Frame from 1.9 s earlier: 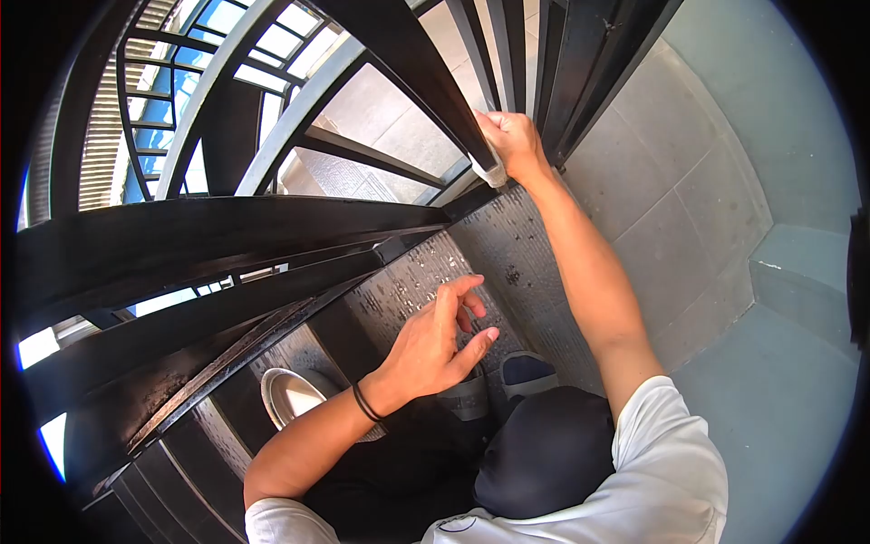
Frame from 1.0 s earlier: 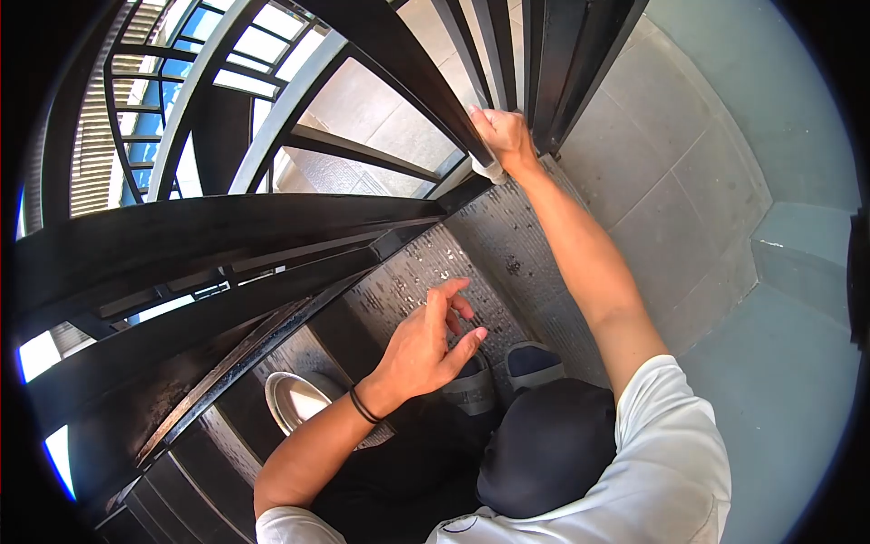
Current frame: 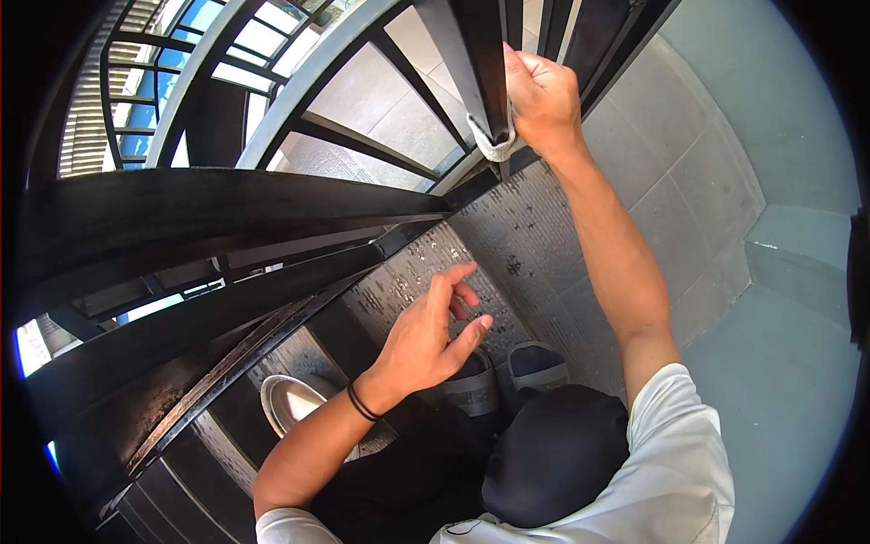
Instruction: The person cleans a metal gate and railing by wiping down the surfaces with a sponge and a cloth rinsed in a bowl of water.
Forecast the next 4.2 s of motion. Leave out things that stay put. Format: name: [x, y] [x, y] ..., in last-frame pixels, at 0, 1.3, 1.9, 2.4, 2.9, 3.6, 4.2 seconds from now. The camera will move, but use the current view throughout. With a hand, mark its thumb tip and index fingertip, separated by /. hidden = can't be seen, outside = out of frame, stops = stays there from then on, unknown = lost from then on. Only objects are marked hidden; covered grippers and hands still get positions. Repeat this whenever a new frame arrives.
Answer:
light grey cloth: [495, 147] [476, 255] [541, 193] [455, 213] [475, 197] [536, 160] [543, 156]
left hand: [481, 323]/[470, 265] [463, 222]/[465, 216] [445, 293]/[390, 309] [371, 193]/[212, 299] [346, 146]/[289, 229] [338, 151]/[261, 222] [344, 152]/[253, 208]
right hand: [493, 48]/[516, 92] [523, 225]/[488, 212] [539, 190]/[533, 190] [475, 196]/[453, 206] [500, 184]/[471, 184] [533, 157]/[529, 157] [544, 149]/[535, 146]

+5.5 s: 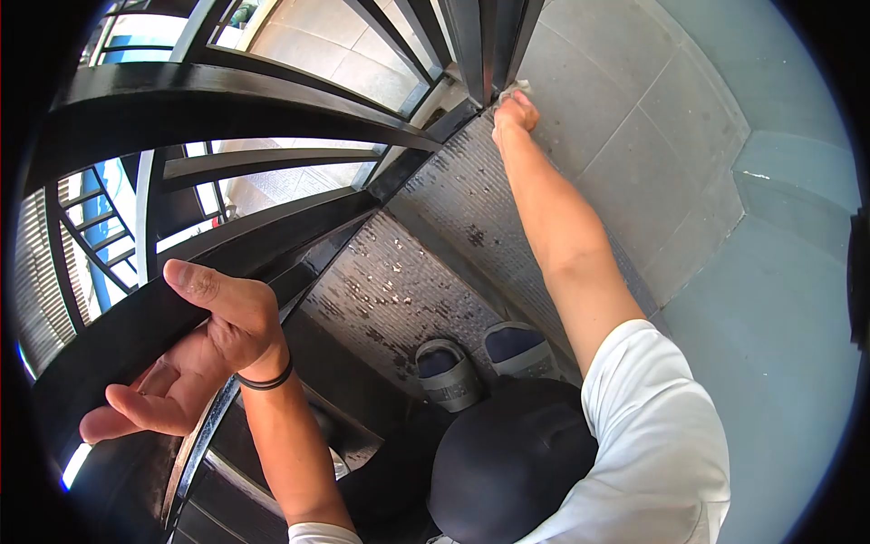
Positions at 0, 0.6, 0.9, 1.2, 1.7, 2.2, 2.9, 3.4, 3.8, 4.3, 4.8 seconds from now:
light grey cloth: [513, 92] [492, 116] [494, 116] [497, 117] [477, 124] [411, 259] [256, 472] [287, 438] [285, 440] [295, 439] [280, 462]
left hand: [167, 244]/[100, 380] [167, 249]/[101, 373] [163, 250]/[99, 365] [165, 248]/[98, 361] [168, 249]/[104, 359] [251, 377]/[196, 391] [266, 480]/[266, 464] [292, 442]/[287, 439] [284, 443]/[280, 440] [295, 441]/[294, 439] [282, 470]/[278, 468]
right hand: [505, 94]/[512, 88] [499, 105]/[499, 102] [504, 100]/[501, 98] [503, 105]/[500, 102] [481, 121]/[480, 122] [422, 230]/[403, 220] [243, 475]/[242, 467] [289, 436]/[278, 438] [285, 437]/[277, 433] [281, 435]/[278, 433] [287, 453]/[269, 449]

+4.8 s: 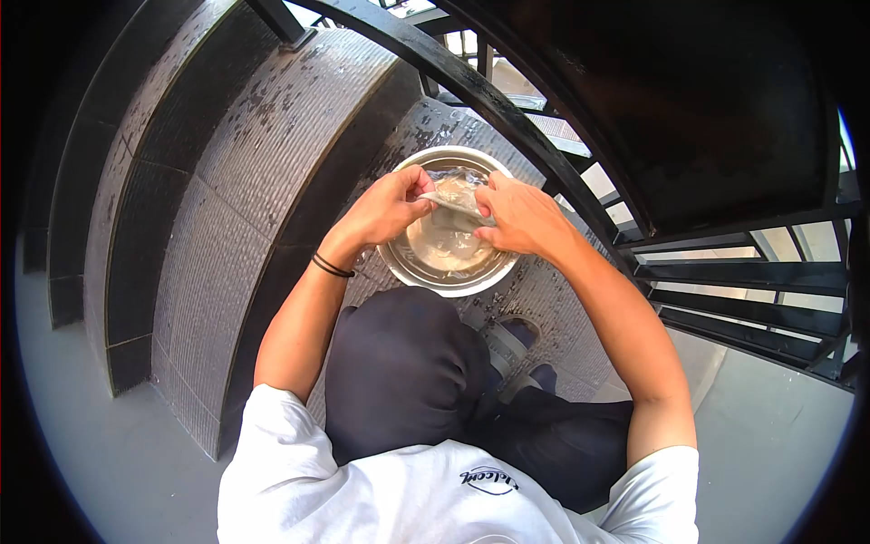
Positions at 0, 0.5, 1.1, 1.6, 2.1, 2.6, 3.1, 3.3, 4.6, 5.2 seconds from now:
light grey cloth: [454, 204] [458, 188] [449, 198] [453, 210] [452, 206] [452, 210] [448, 184] [451, 184] [449, 169] [438, 189]
left hand: [431, 202]/[427, 195] [445, 168]/[439, 162] [434, 176]/[427, 166] [432, 216]/[450, 192] [419, 209]/[434, 194] [420, 205]/[430, 196] [407, 170]/[401, 185] [401, 156]/[404, 172] [434, 155]/[467, 157] [421, 153]/[434, 172]
right hand: [485, 222]/[489, 197] [467, 196]/[483, 170] [482, 190]/[512, 175] [474, 216]/[472, 207] [475, 208]/[479, 205] [484, 203]/[486, 202] [490, 170]/[504, 161] [490, 158]/[505, 174] [465, 156]/[462, 161] [453, 163]/[454, 165]

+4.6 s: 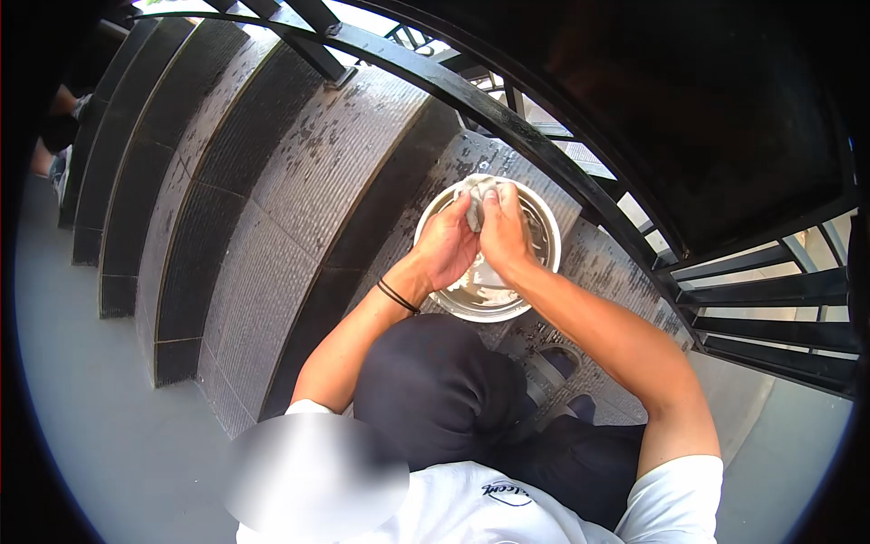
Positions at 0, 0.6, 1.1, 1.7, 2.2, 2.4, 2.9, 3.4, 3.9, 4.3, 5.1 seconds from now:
light grey cloth: [478, 199] [470, 218] [375, 63] hidden hidden hidden hidden hidden hidden hidden [245, 33]
left hand: [463, 186]/[495, 187] [453, 184]/[468, 202] [325, 50]/[383, 101] unknown
right hand: [492, 185]/[491, 190] [480, 193]/[483, 195] outside unknown

